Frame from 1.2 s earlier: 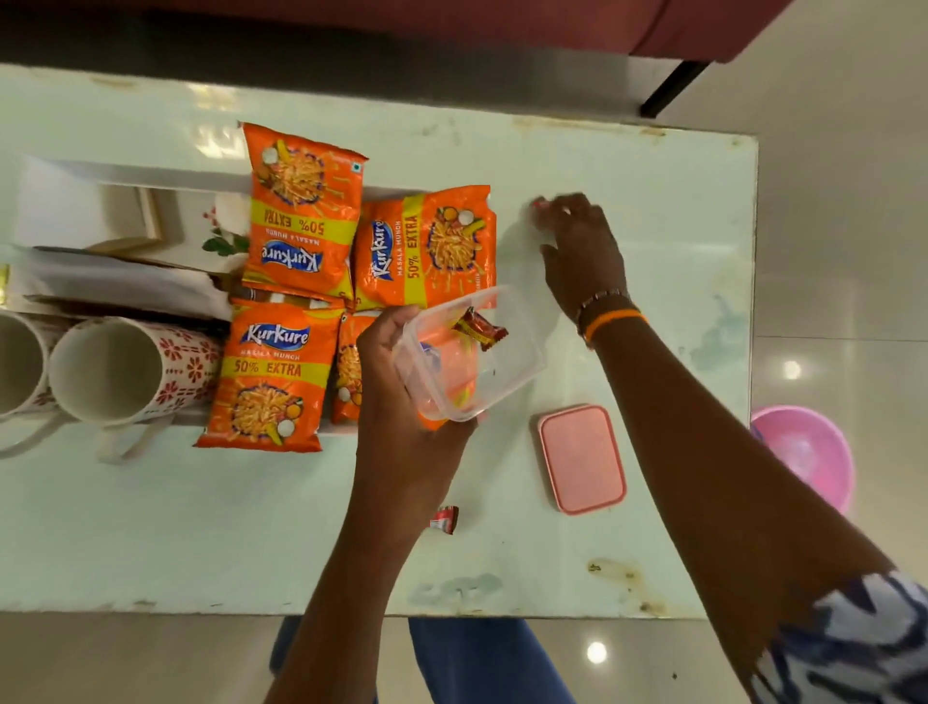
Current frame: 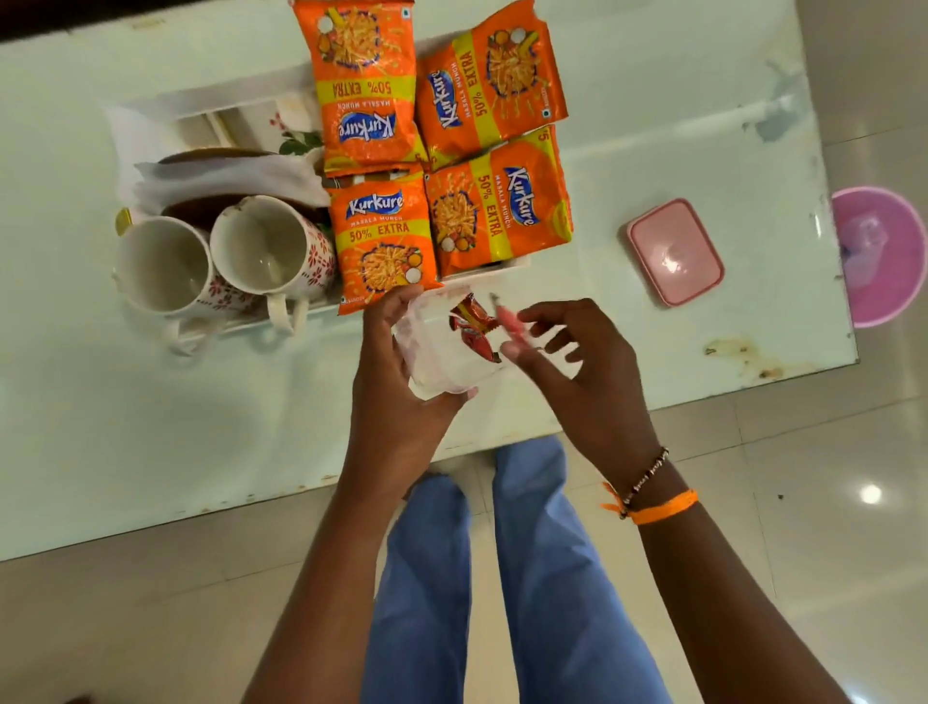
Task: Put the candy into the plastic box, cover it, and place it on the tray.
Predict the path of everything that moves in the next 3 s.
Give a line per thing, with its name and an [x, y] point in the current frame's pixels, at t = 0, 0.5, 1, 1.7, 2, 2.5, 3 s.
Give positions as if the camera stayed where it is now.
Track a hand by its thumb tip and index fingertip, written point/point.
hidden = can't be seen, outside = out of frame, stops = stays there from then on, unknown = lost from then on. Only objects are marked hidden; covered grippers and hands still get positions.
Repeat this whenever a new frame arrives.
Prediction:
clear plastic box: [455, 340] [482, 328] [441, 346] [338, 430] [363, 392] [317, 270] [174, 75]
pink plastic lid: [674, 253] [648, 239] [550, 304] [344, 419] [367, 385] [325, 265] [169, 66]
red wrapped candy: [480, 344] [496, 344] [461, 361] hidden hidden hidden hidden
red wrapped candy: [512, 324] [470, 350] [427, 367] hidden hidden hidden hidden
left hand: [492, 384]/[426, 288] [489, 382]/[437, 288] [444, 406]/[395, 296] [285, 384]/[313, 364] [276, 328]/[345, 354] [269, 260]/[242, 241] [97, 106]/[112, 64]
right hand: [509, 332]/[521, 309] [622, 263]/[669, 205] [565, 369]/[582, 305] [384, 468]/[371, 356] [402, 317]/[373, 350] [361, 193]/[365, 204] [245, 79]/[237, 67]

